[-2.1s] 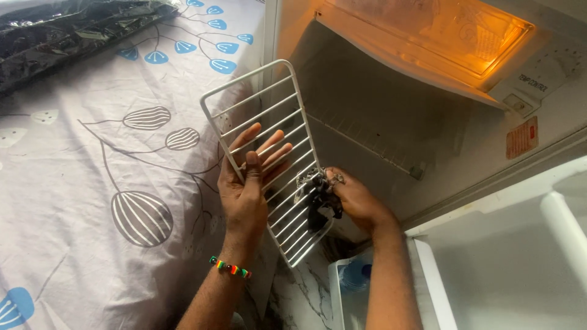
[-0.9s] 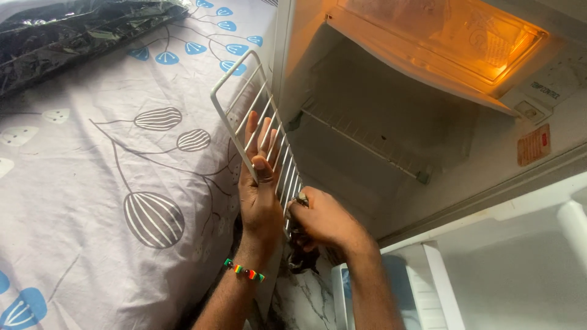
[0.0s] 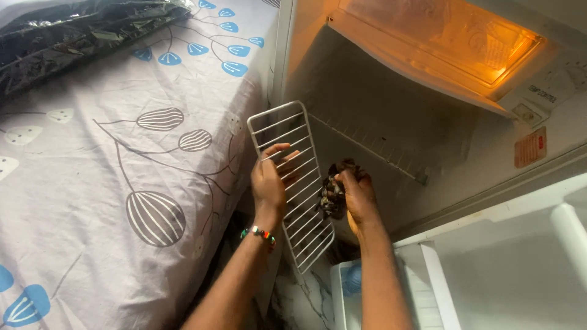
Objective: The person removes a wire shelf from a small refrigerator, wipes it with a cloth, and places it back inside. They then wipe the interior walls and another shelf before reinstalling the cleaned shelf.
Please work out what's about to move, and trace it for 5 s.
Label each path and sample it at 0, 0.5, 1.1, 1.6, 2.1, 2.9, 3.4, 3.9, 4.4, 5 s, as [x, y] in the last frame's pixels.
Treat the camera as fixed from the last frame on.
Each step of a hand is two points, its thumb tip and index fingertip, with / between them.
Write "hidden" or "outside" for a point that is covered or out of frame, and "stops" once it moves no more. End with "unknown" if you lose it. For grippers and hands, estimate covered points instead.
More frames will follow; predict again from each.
white wire shelf with rounded corners: [293, 185] [302, 191] [306, 200] [301, 191] [317, 178] [310, 176] [306, 186] [301, 192] [306, 189] [301, 193]
dark patterned cloth: [336, 191] [338, 167] [340, 163] [358, 151] [369, 159] [363, 149] [358, 147] [335, 130] [355, 136] [305, 131]
left hand: [265, 156]/[284, 144] [290, 159]/[293, 150] [292, 171]/[300, 163] [293, 162]/[298, 156] [319, 159]/[323, 145] [315, 160]/[319, 147] [313, 158]/[312, 147] [312, 159]/[311, 150] [315, 158]/[310, 154] [313, 159]/[308, 158]
right hand: [339, 174]/[336, 175] [342, 155]/[347, 159] [344, 156]/[350, 154] [350, 154]/[359, 148] [358, 153]/[359, 150] [352, 146]/[355, 141] [350, 145]/[353, 136] [330, 135]/[330, 124] [343, 132]/[347, 126] [305, 125]/[306, 123]

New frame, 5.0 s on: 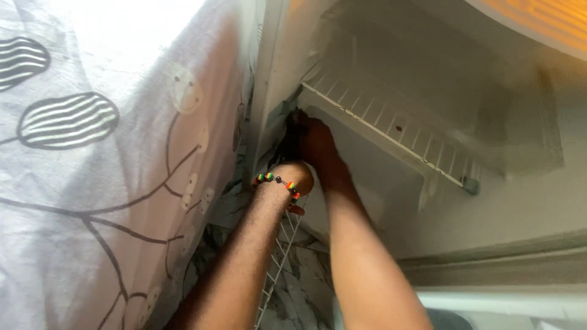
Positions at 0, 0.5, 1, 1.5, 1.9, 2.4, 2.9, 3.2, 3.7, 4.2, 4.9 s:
white wire shelf with rounded corners: [283, 229] [291, 232] [291, 219] [291, 230] [295, 224] [287, 217] [273, 191] [274, 198] [264, 217] [263, 213] [267, 203]
dark patterned cloth: [293, 133] [300, 135] [342, 146] [400, 179] [374, 153] [378, 161] [312, 202] [308, 196] [311, 195] [334, 201] [346, 198]
left hand: [304, 179]/[296, 174] [307, 177]/[298, 176] [309, 177]/[299, 178] [311, 193]/[308, 192] [312, 187]/[309, 187] [311, 178]/[305, 180] [288, 172]/[282, 164] [280, 189]/[283, 162] [274, 180]/[268, 183] [275, 181]/[271, 184] [274, 179]/[272, 174]
right hand: [295, 124]/[296, 121] [294, 134]/[301, 125] [358, 136]/[363, 130] [373, 177]/[401, 170] [347, 158]/[370, 136] [354, 160]/[373, 146] [302, 193]/[315, 193] [288, 200]/[290, 191] [296, 205]/[303, 188] [311, 205]/[316, 190] [323, 195]/[335, 188]

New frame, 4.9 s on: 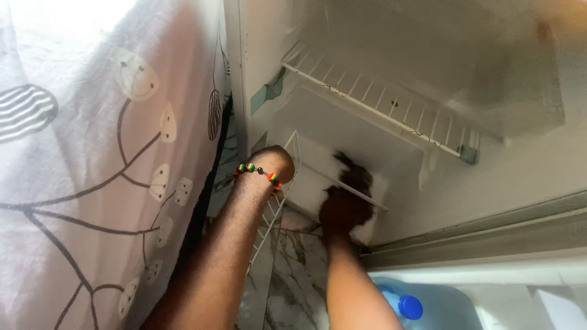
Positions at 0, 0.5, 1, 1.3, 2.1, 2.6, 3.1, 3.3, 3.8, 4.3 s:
white wire shelf with rounded corners: [271, 197] [282, 192] [288, 175] [285, 175] [292, 172] [286, 175] [285, 181] [286, 176] [293, 177] [288, 175]
dark patterned cloth: [353, 188] [346, 174] [349, 179] [334, 181] [341, 176] [308, 182] [298, 190] [314, 196] [333, 184] [379, 183]
left hand: [277, 172]/[276, 167] [286, 171]/[283, 172] [291, 166]/[287, 162] [284, 171]/[284, 162] [290, 168]/[287, 155] [285, 165]/[285, 164] [288, 167]/[288, 166] [289, 169]/[288, 167] [291, 174]/[289, 171] [288, 163]/[286, 165]
right hand: [328, 186]/[341, 178] [326, 176]/[339, 158] [325, 181]/[339, 165] [318, 186]/[328, 159] [306, 187]/[305, 163] [298, 197]/[296, 181] [280, 192]/[291, 176] [299, 198]/[307, 187] [330, 175]/[328, 172] [352, 167]/[373, 169]

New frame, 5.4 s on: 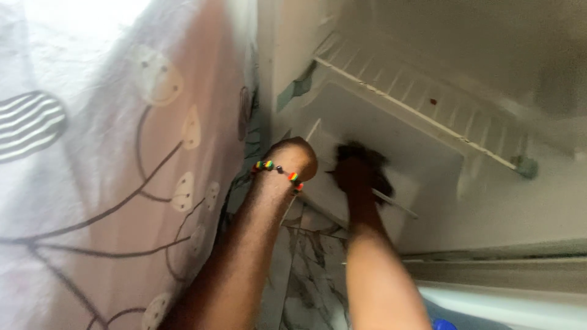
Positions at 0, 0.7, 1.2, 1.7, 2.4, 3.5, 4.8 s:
white wire shelf with rounded corners: [295, 176] [296, 171] [285, 177] [300, 174] [286, 189] [279, 226] [327, 201]
dark patterned cloth: [364, 167] [395, 185] [343, 158] [357, 173] [320, 181] [339, 222] [379, 310]
left hand: [297, 167]/[294, 161] [296, 165]/[291, 162] [287, 172]/[282, 163] [307, 181]/[306, 151] [297, 168]/[291, 167] [294, 179]/[290, 186] [286, 164]/[296, 135]
right hand: [339, 167]/[343, 158] [349, 168]/[356, 178] [324, 158]/[324, 148] [350, 172]/[372, 160] [306, 179]/[315, 155] [343, 201]/[340, 208] [389, 240]/[384, 245]

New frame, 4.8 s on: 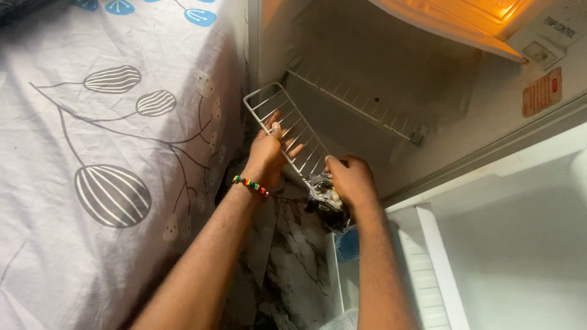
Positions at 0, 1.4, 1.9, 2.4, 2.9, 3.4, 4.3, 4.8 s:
white wire shelf with rounded corners: [298, 145] [314, 151] [325, 159] [317, 159] [313, 157] [313, 151] [301, 149] [302, 152]
dark patterned cloth: [327, 199] [314, 186] [316, 186] [312, 184] [309, 183] [310, 177] [349, 145] [355, 156]
left hand: [275, 125]/[281, 114] [290, 130]/[289, 113] [288, 146]/[282, 137] [288, 151]/[286, 142] [289, 153]/[287, 144] [290, 148]/[288, 138] [284, 148]/[282, 139] [285, 152]/[282, 142]
right hand: [328, 159]/[330, 168] [338, 171]/[318, 165] [346, 168]/[333, 163] [334, 165]/[320, 164] [328, 167]/[318, 163] [325, 160]/[317, 159] [339, 145]/[353, 136] [340, 152]/[354, 166]

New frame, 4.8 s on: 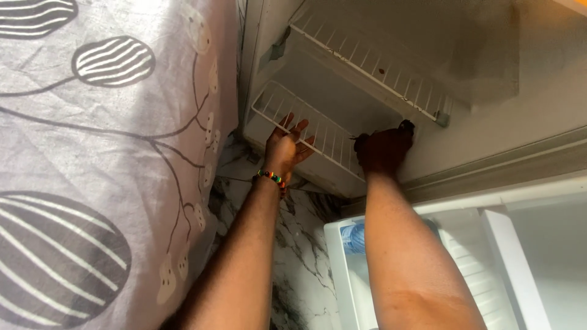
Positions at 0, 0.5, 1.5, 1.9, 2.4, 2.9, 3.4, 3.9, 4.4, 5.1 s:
white wire shelf with rounded corners: [319, 131] [323, 132] [334, 140] [338, 140] [346, 146] [353, 147] [349, 142] [347, 141] [350, 144] [346, 140]
dark patterned cloth: [387, 140] [388, 138] [395, 133] [411, 122] [356, 86] [382, 113] [388, 117] [373, 109] [340, 80] [343, 80]
left hand: [296, 129]/[291, 114] [300, 127]/[296, 113] [308, 134]/[306, 118] [313, 133]/[307, 119] [317, 133]/[309, 120] [322, 132]/[316, 119] [320, 130]/[314, 116] [320, 127]/[315, 113] [318, 130]/[316, 115] [315, 127]/[312, 113]
right hand: [367, 133]/[383, 154] [368, 141]/[377, 146] [370, 131]/[394, 130] [395, 112]/[407, 121] [340, 85]/[348, 87] [344, 87]/[351, 88] [341, 95]/[354, 94] [343, 126]/[363, 98] [326, 82]/[333, 80] [324, 89]/[332, 80]

